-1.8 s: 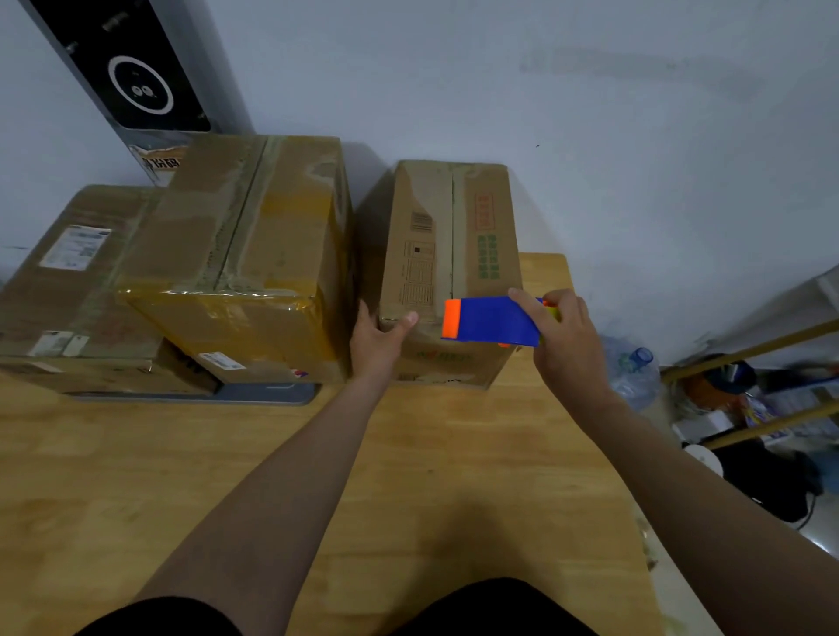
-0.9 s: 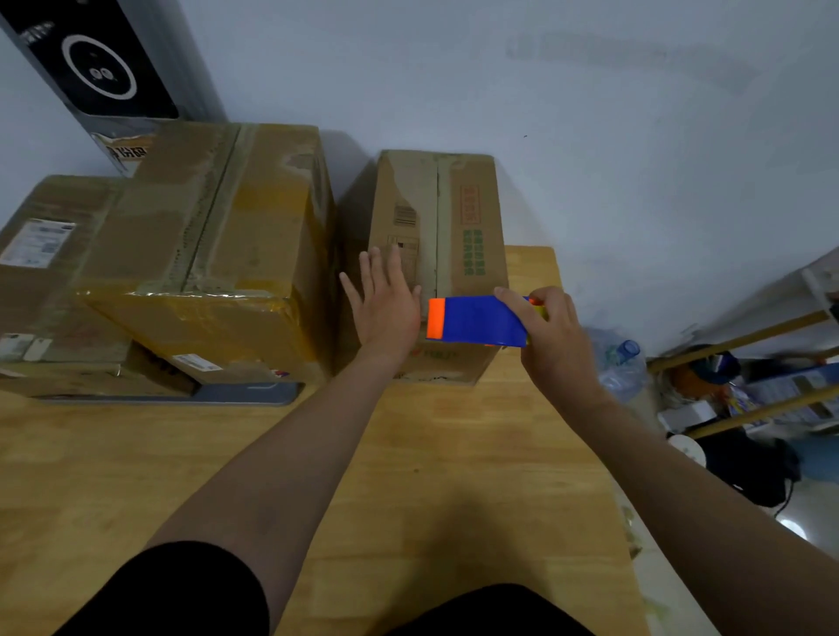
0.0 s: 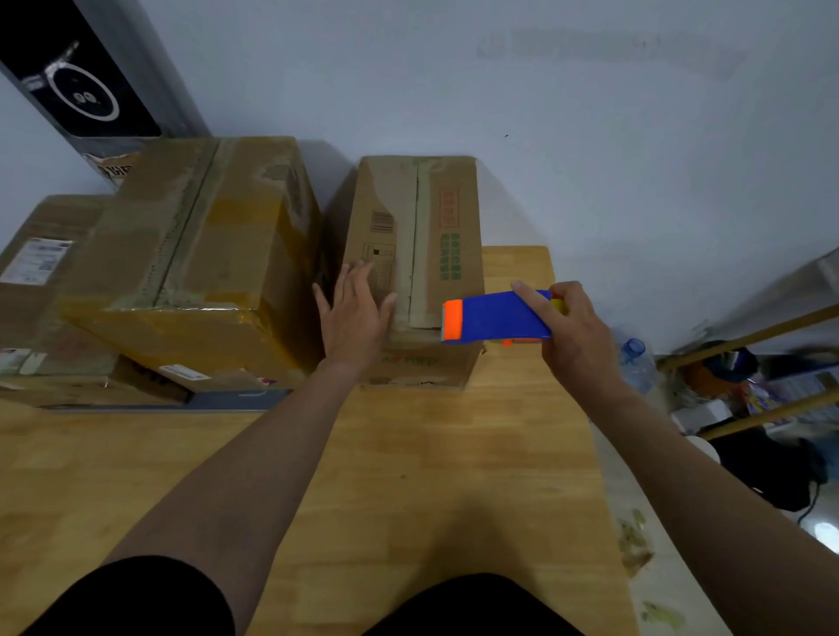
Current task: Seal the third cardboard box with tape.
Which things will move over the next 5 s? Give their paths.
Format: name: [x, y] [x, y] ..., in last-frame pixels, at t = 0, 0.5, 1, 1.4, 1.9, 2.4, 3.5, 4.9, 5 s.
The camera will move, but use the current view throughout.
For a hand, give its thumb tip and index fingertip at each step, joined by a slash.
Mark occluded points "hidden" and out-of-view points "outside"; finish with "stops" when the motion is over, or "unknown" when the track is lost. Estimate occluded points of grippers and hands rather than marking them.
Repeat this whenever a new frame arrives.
blue and orange tape dispenser: [501, 317] [503, 319] [510, 321] [513, 323] [519, 322] [588, 328] [580, 327] [622, 325] [621, 326]
left hand: [392, 293]/[366, 264] [435, 319]/[398, 268] [411, 327]/[396, 277] [409, 329]/[394, 279] [438, 329]/[425, 278] [440, 329]/[424, 284] [492, 333]/[436, 262] stops
right hand: [539, 328]/[522, 280] [534, 329]/[525, 282] [538, 332]/[531, 285] [540, 333]/[533, 288] [541, 335]/[529, 285] [600, 335]/[584, 297] [583, 340]/[572, 294] [631, 338]/[623, 298] [629, 335]/[614, 298]

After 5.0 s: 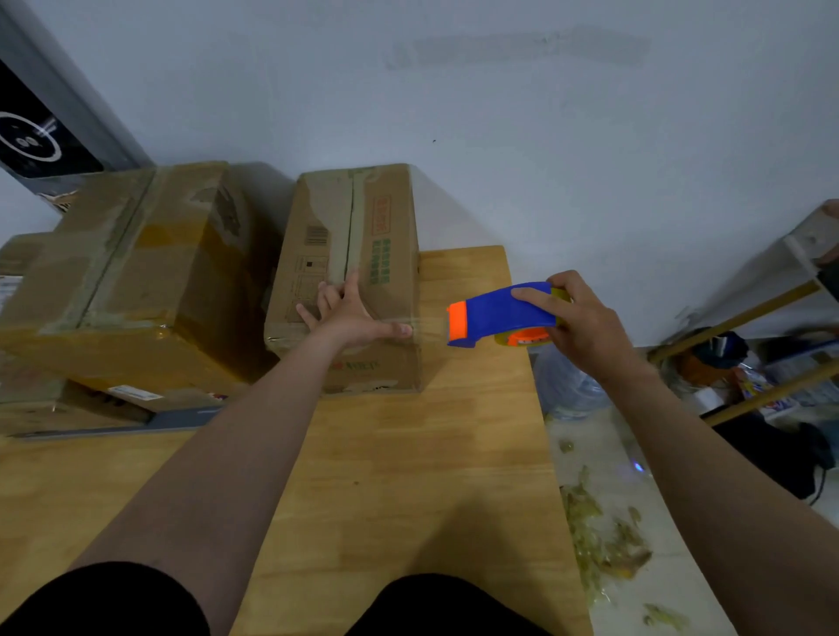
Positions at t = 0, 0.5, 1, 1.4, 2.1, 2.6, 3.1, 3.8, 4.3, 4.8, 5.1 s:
blue and orange tape dispenser: [506, 313] [471, 319] [475, 417] [463, 444] [448, 448] stops
left hand: [413, 331]/[352, 266] [412, 331]/[351, 267] [411, 330]/[351, 268] [408, 330]/[353, 265] [293, 356]/[313, 322] [318, 362]/[313, 316] [314, 348]/[288, 315] [301, 308]/[266, 296] [318, 315]/[259, 288] [302, 315]/[267, 302] [283, 311]/[281, 309]
right hand: [544, 324]/[518, 288] [493, 307]/[468, 282] [499, 403]/[474, 381] [492, 432]/[472, 410] [384, 351]/[368, 312] [338, 356]/[348, 326] [356, 345]/[392, 317] [390, 297]/[418, 290] [357, 307]/[410, 269] [372, 310]/[420, 287] [387, 305]/[408, 294]

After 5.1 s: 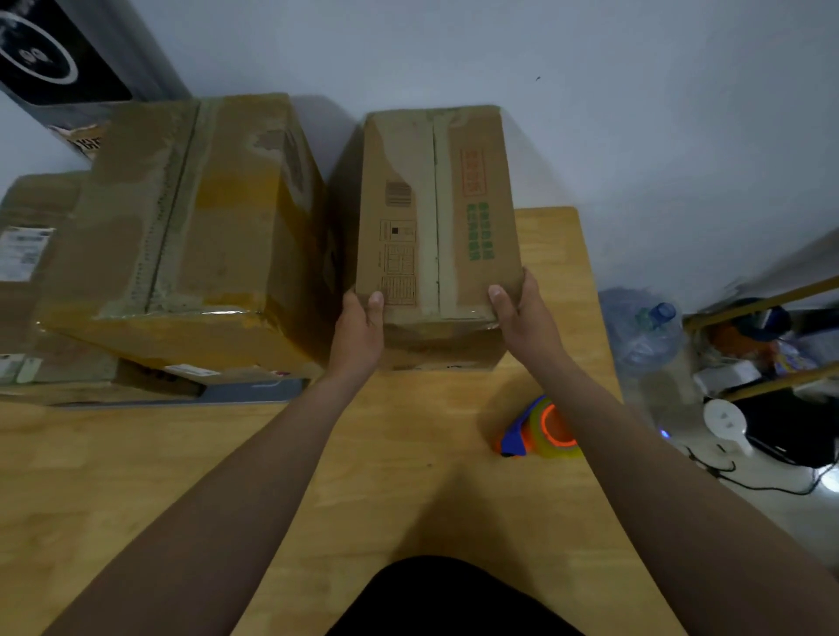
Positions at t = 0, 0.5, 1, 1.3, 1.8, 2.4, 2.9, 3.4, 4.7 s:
left hand: [376, 293]/[365, 285] [373, 378]/[318, 338] [396, 531]/[351, 428] [381, 533]/[336, 419] [319, 543]/[325, 447] [350, 539]/[348, 439] [323, 527]/[331, 435] [366, 486]/[304, 435] [362, 510]/[380, 439]
right hand: [495, 288]/[510, 273] [487, 368]/[516, 347] [411, 506]/[417, 437] [398, 532]/[399, 450] [404, 536]/[397, 457] [425, 526]/[412, 446] [479, 514]/[480, 452] [477, 470]/[525, 430] [428, 502]/[438, 431]

